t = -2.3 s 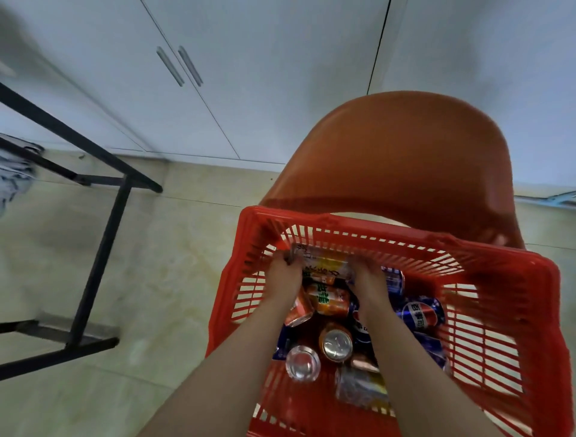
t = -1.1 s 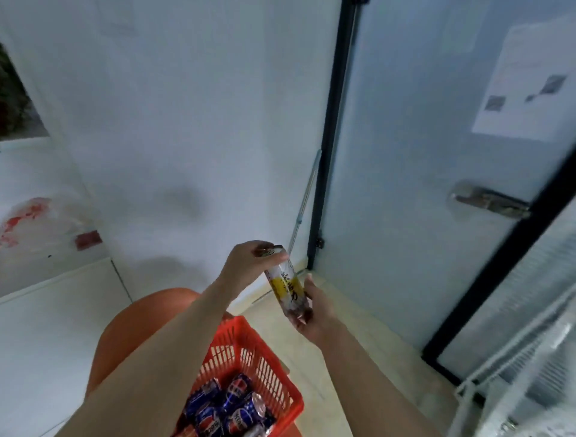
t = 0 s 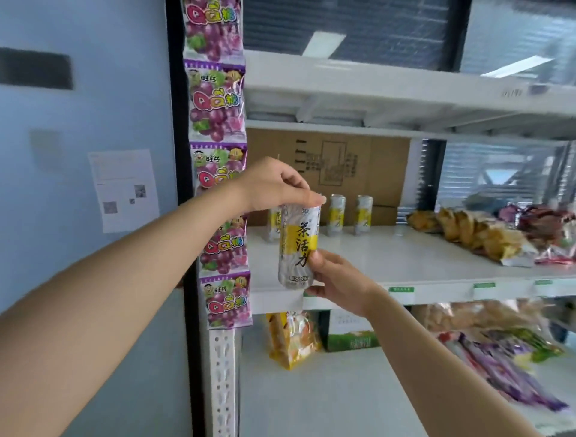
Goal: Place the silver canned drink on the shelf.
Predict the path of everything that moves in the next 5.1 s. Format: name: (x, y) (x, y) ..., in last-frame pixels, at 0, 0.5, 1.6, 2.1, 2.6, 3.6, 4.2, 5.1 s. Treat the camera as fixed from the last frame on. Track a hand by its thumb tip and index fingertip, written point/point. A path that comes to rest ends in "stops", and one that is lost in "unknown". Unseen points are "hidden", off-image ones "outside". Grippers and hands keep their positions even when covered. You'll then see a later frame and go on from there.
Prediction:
silver can with yellow band: (299, 243) (348, 247) (349, 225) (344, 222) (343, 221) (349, 218) (349, 218) hidden
left hand: (324, 200)/(312, 200) (375, 216)/(352, 219) (356, 213)/(349, 207) (352, 208)/(347, 198) (351, 207)/(346, 196) (333, 208)/(329, 207) (288, 239)/(289, 241) unknown
right hand: (302, 254)/(292, 264) (341, 260)/(344, 250) (344, 240)/(344, 237) (342, 234)/(345, 231) (342, 232)/(344, 230) (354, 218)/(353, 220) (326, 236)/(319, 247) unknown

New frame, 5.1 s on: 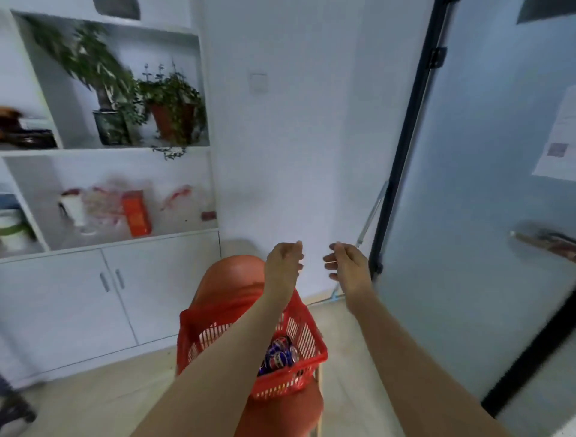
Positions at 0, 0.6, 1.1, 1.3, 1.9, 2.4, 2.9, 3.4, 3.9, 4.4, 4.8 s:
silver can with yellow band: hidden (271, 378) (271, 378) (271, 378) (275, 377) (266, 339) (254, 282) (268, 229) (375, 215) outside hidden
left hand: (299, 243)/(300, 251) (230, 298)/(232, 309) (242, 330)/(242, 340) (252, 343)/(253, 359) (258, 358)/(250, 383) (243, 335)/(245, 342) (240, 270)/(239, 273) (260, 207)/(263, 203) (382, 172)/(382, 177) unknown
right hand: (339, 246)/(329, 249) (265, 296)/(260, 305) (275, 322)/(275, 336) (279, 330)/(279, 351) (276, 349)/(285, 366) (276, 326)/(280, 335) (272, 284)/(269, 292) (290, 243)/(278, 249) (389, 243)/(369, 239) outside unknown

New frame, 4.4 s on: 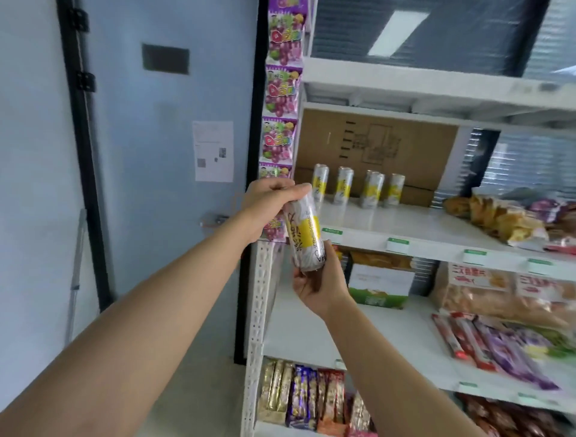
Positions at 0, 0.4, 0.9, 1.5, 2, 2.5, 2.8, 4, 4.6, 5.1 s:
silver can with yellow band: (304, 230) (409, 233) (405, 197) (400, 198) (399, 203) (399, 206) (404, 203) (398, 195) stops
left hand: (308, 189)/(301, 189) (426, 193)/(415, 200) (416, 163)/(402, 168) (387, 198)/(377, 202) (398, 174)/(397, 170) (411, 189)/(414, 185) (411, 190)/(413, 185) (403, 182)/(402, 180) stops
right hand: (319, 239)/(292, 252) (431, 248)/(398, 253) (429, 204)/(396, 215) (413, 185)/(406, 193) (399, 187)/(400, 186) (394, 213)/(398, 204) (397, 210)/(404, 202) (393, 202)/(405, 190) (391, 210)/(398, 204) (395, 204)/(398, 203)

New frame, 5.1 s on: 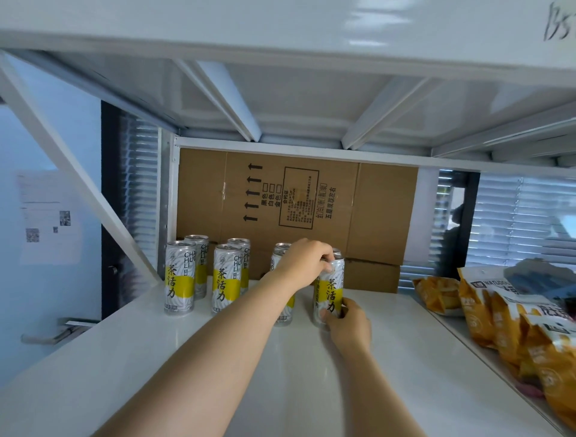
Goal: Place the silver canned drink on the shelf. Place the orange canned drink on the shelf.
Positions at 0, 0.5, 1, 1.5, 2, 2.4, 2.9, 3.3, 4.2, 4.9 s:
left hand: (331, 264)/(332, 261) (279, 255)/(283, 253) (220, 304)/(226, 300) (24, 396)/(45, 397) unknown
right hand: (323, 311)/(329, 306) (340, 304)/(347, 302) (302, 351)/(298, 351) outside unknown

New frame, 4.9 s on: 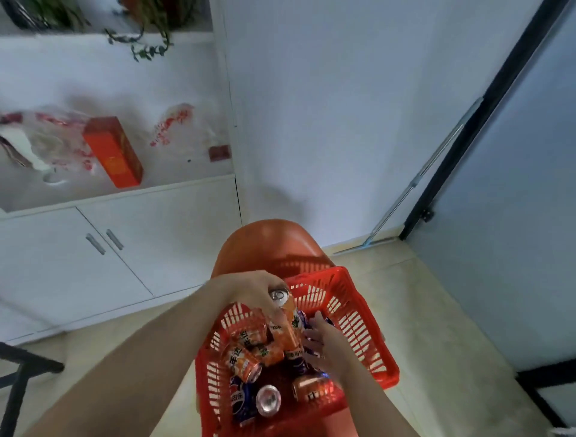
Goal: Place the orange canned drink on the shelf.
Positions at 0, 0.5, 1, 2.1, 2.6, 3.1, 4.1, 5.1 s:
orange soda can: (284, 322) (452, 312) hidden hidden hidden hidden hidden hidden
left hand: (284, 324)/(288, 300) (460, 293)/(472, 257) unknown
right hand: (314, 313)/(303, 324) (493, 316)/(424, 291) unknown

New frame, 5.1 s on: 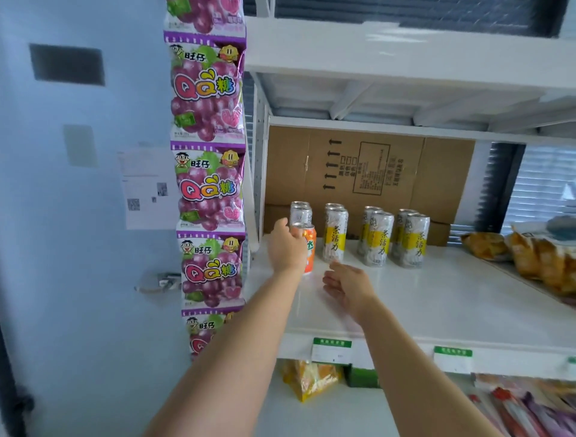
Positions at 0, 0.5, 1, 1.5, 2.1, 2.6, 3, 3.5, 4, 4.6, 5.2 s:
left hand: (295, 227)/(285, 218) (306, 290)/(313, 288) outside unknown
right hand: (331, 262)/(327, 268) (363, 299)/(353, 298) outside unknown

